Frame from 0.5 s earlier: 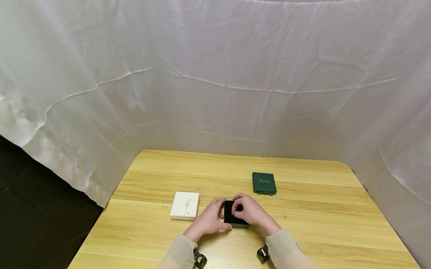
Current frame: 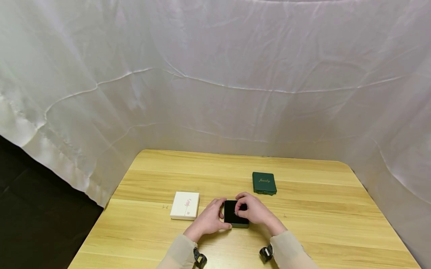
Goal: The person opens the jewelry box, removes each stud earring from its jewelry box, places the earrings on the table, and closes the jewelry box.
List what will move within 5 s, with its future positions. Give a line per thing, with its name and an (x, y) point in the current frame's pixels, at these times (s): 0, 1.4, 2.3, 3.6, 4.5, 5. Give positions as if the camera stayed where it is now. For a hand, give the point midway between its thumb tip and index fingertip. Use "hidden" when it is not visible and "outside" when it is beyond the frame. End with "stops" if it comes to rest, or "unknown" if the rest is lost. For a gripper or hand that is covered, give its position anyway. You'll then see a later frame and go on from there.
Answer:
small stud earring: (236, 214) (288, 215) stops
right hand: (238, 213) (290, 213) (291, 217) (270, 183) (268, 184) (266, 184)

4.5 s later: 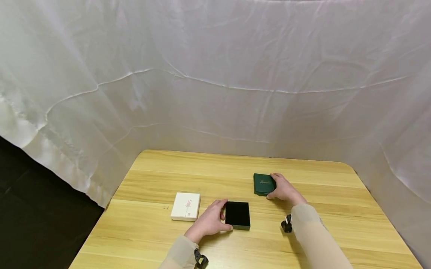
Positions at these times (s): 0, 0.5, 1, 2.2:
green jewelry box lid: (265, 184) (263, 184) (253, 186) (240, 204)
left hand: (231, 213) (231, 213) (230, 204) (234, 202)
right hand: (269, 185) (267, 185) (259, 187) (245, 204)

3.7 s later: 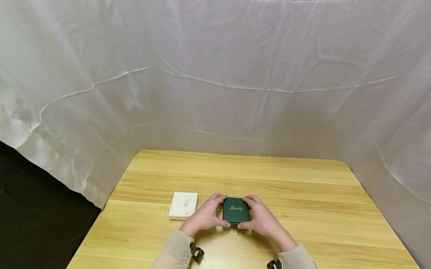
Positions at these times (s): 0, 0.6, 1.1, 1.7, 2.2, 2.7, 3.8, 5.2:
green jewelry box lid: (236, 210) (236, 211) (236, 212) (235, 212) (236, 212) (236, 212) (260, 212) (265, 212)
left hand: (230, 209) (230, 210) (230, 212) (231, 213) (231, 207) (231, 211) (253, 210) (250, 201)
right hand: (241, 210) (241, 211) (241, 213) (240, 213) (242, 209) (242, 210) (267, 209) (279, 203)

